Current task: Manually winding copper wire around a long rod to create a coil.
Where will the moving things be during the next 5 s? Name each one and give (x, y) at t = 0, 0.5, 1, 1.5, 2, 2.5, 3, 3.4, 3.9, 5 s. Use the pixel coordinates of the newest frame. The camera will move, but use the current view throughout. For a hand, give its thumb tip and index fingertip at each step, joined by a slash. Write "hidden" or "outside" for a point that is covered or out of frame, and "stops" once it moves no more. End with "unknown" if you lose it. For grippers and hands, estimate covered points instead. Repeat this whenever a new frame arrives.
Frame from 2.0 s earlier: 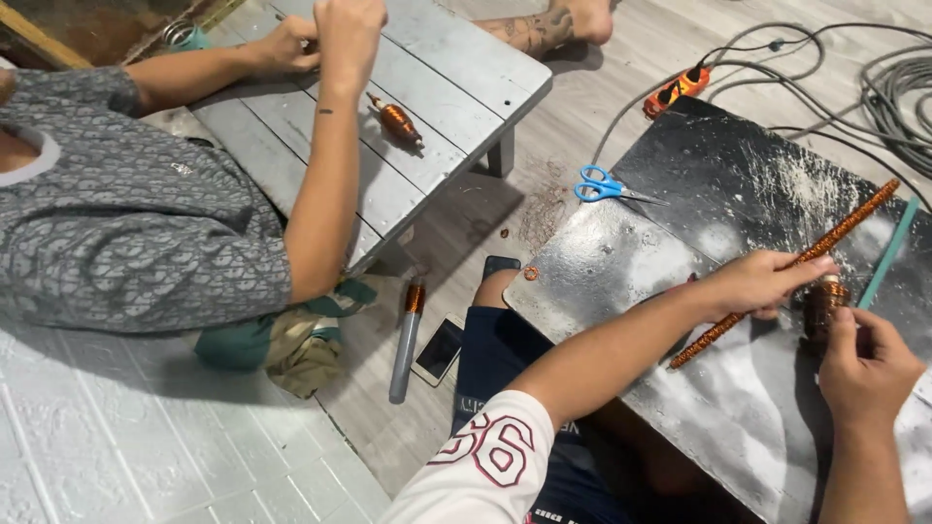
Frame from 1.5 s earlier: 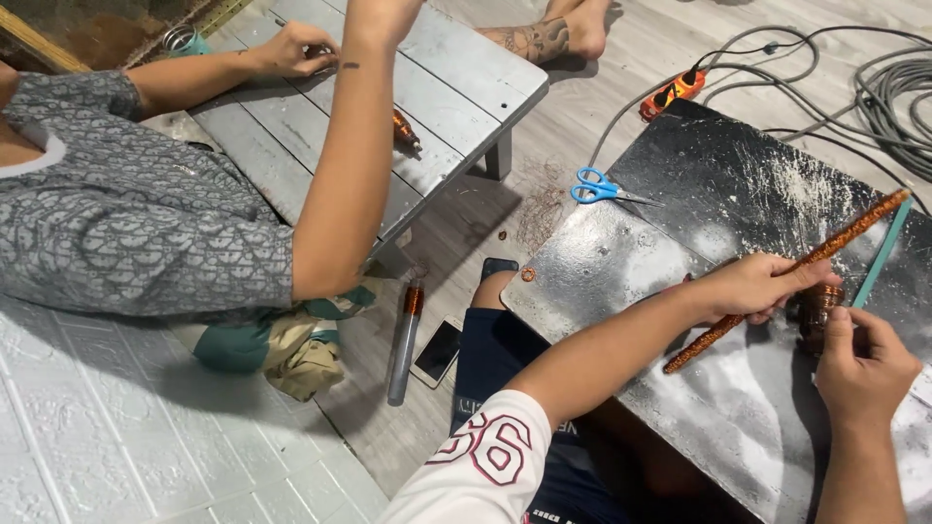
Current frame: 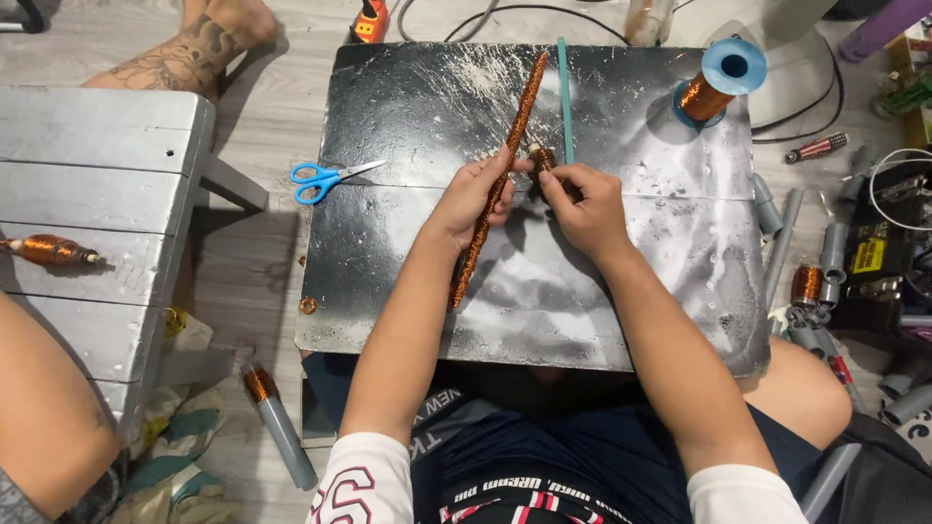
long copper-wire-wrapped rod: (499, 179) (493, 183) (500, 179) (515, 186) (505, 194) (504, 189) (510, 191) (513, 192) (517, 193) (518, 211)
small copper coil bobbin: (542, 164) (535, 168) (535, 170) (540, 194) (536, 187) (537, 185) (536, 190) (539, 197) (540, 201) (519, 189)
left hand: (504, 148)/(523, 169) (525, 177)/(525, 156) (510, 162)/(517, 161) (522, 178)/(514, 170) (521, 172)/(516, 164) (513, 161)/(520, 162) (505, 155)/(521, 146) (527, 179)/(522, 165) (519, 167)/(528, 157) (527, 178)/(541, 166)
right hand: (540, 175)/(542, 185) (536, 172)/(541, 182) (540, 173)/(543, 180) (553, 164)/(553, 168) (547, 168)/(547, 173) (548, 166)/(548, 171) (549, 164)/(548, 171) (549, 166)/(549, 171) (549, 167)/(547, 172) (551, 165)/(561, 145)

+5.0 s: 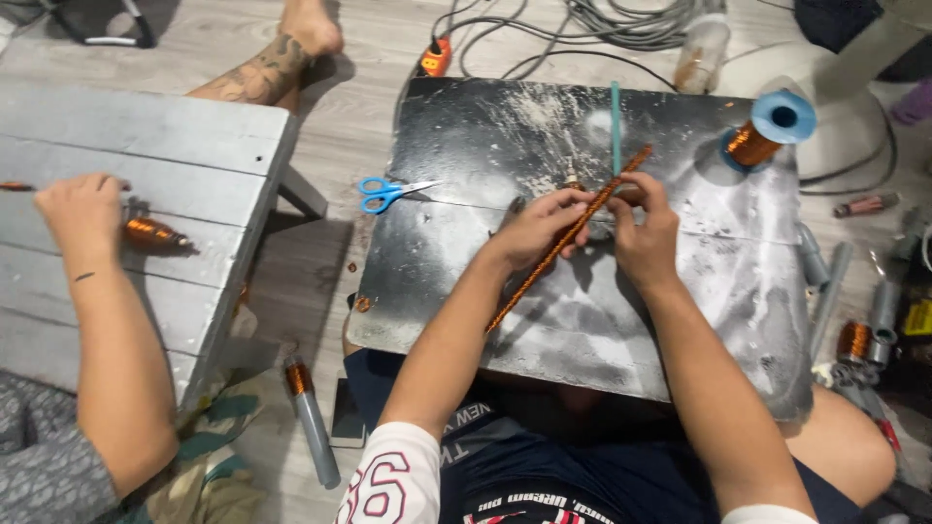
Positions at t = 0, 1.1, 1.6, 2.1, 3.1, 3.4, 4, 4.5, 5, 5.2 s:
long copper-wire-wrapped rod: (569, 237) (563, 236) (557, 234) (562, 228) (580, 211) (584, 198) (599, 196) (597, 198) (603, 195) (595, 199)
left hand: (581, 207)/(594, 197) (584, 205)/(594, 191) (582, 211)/(586, 191) (572, 191)/(583, 170) (561, 182)/(565, 172) (572, 191)/(562, 191) (569, 187)/(567, 210) stops
right hand: (606, 197)/(619, 179) (610, 194)/(631, 159) (599, 204)/(617, 163) (596, 203)/(600, 189) (587, 239)/(586, 240) (606, 226)/(609, 223) (622, 215)/(631, 215) (619, 217)/(625, 215) (626, 210)/(637, 206) (613, 219)/(625, 211)

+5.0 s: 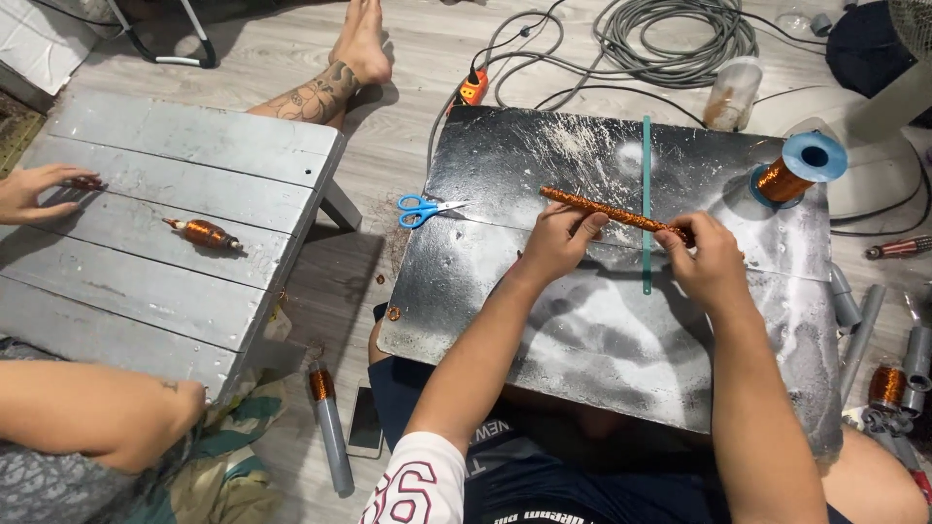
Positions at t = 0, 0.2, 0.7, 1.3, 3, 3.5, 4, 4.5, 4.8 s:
left hand: (605, 216)/(596, 238) (603, 216)/(596, 235) (603, 214)/(596, 232) (604, 216)/(584, 242) (597, 198)/(602, 226) (594, 200)/(600, 229) (594, 202)/(601, 230) (599, 208)/(583, 242) (603, 218)/(588, 229)
right hand: (655, 234)/(667, 231) (642, 243)/(654, 235) (641, 238)/(642, 238) (652, 224)/(661, 212) unknown

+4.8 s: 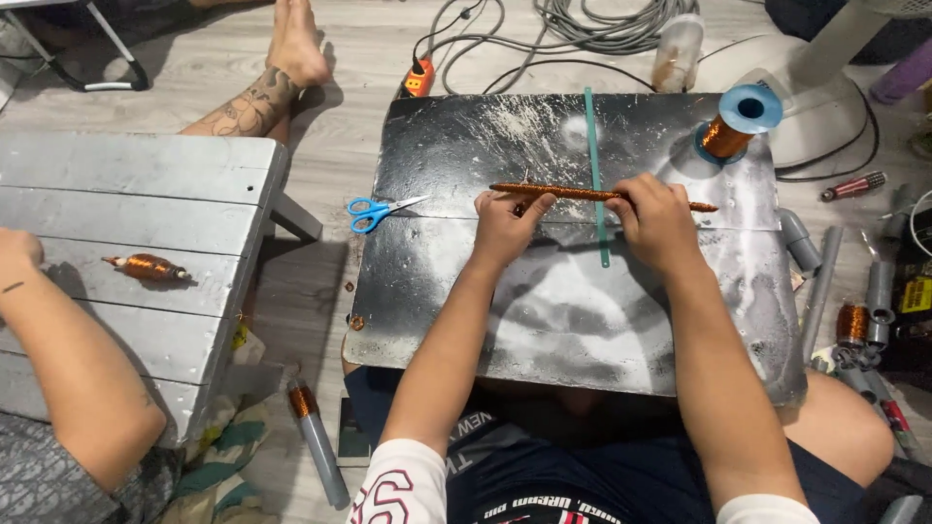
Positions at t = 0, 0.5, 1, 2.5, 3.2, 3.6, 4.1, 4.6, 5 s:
long copper-wire-wrapped rod: (601, 195) (605, 192) (610, 193) (599, 193) (614, 199) (624, 197) (622, 202) (626, 198) (629, 199)
left hand: (554, 197)/(543, 210) (551, 194)/(543, 211) (549, 189)/(549, 196) (549, 188)/(542, 211) (555, 197)/(544, 202) (561, 202)/(542, 213) (560, 203)/(553, 204) (562, 198)/(553, 174) (560, 193)/(551, 175)

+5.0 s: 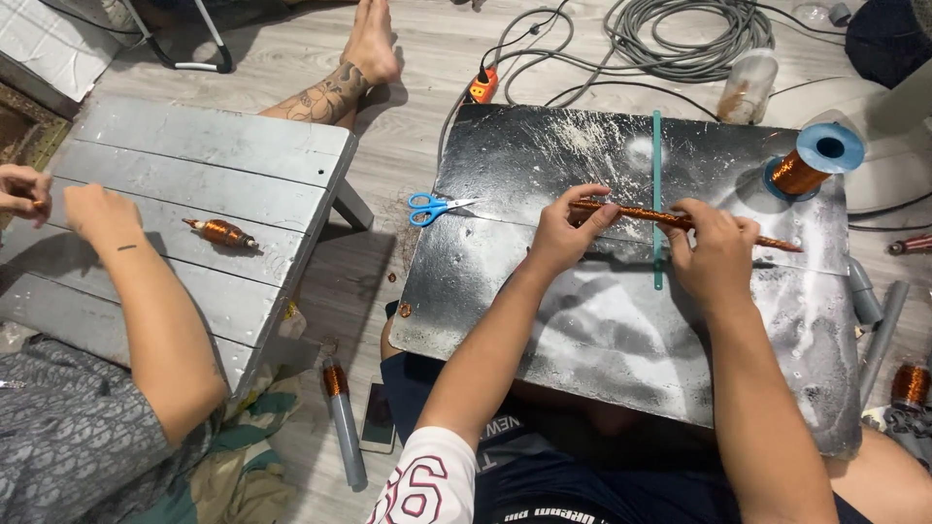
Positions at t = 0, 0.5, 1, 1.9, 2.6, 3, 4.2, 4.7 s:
long copper-wire-wrapped rod: (684, 223) (722, 208) (727, 168) (721, 154) (723, 162) stops
left hand: (615, 209)/(607, 190) (625, 231)/(626, 213) (603, 208)/(609, 196) (593, 196)/(600, 191) stops
right hand: (663, 226)/(672, 210) (690, 209)/(685, 194) (688, 212)/(697, 226) (653, 223)/(655, 222) stops

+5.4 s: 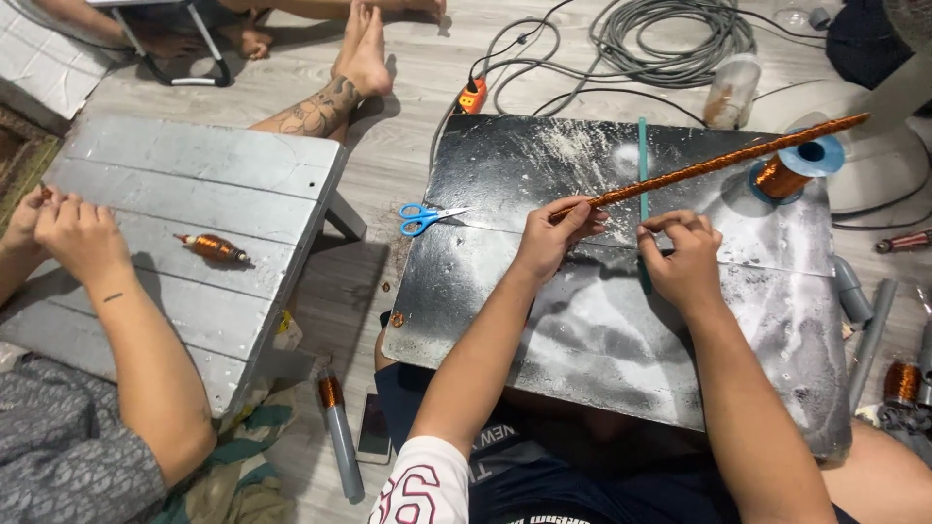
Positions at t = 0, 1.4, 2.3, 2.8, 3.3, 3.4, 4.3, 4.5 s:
long copper-wire-wrapped rod: (711, 164) (715, 164) (708, 167) (710, 163) (700, 128) (692, 125) (616, 126) (620, 126)
small copper coil bobbin: hidden hidden hidden hidden (571, 260) (574, 259) (594, 247) (593, 248)
left hand: (584, 203)/(592, 199) (586, 203)/(595, 200) (578, 206)/(586, 200) (580, 203)/(589, 199) (560, 197)/(572, 191) (556, 194)/(569, 188) (535, 197)/(552, 189) (534, 198)/(552, 190)
right hand: (640, 228)/(643, 229) (640, 229)/(643, 228) (636, 228)/(639, 228) (636, 226)/(640, 226) (581, 266)/(600, 256) (557, 276)/(589, 272) (588, 261)/(609, 238) (588, 256)/(597, 240)

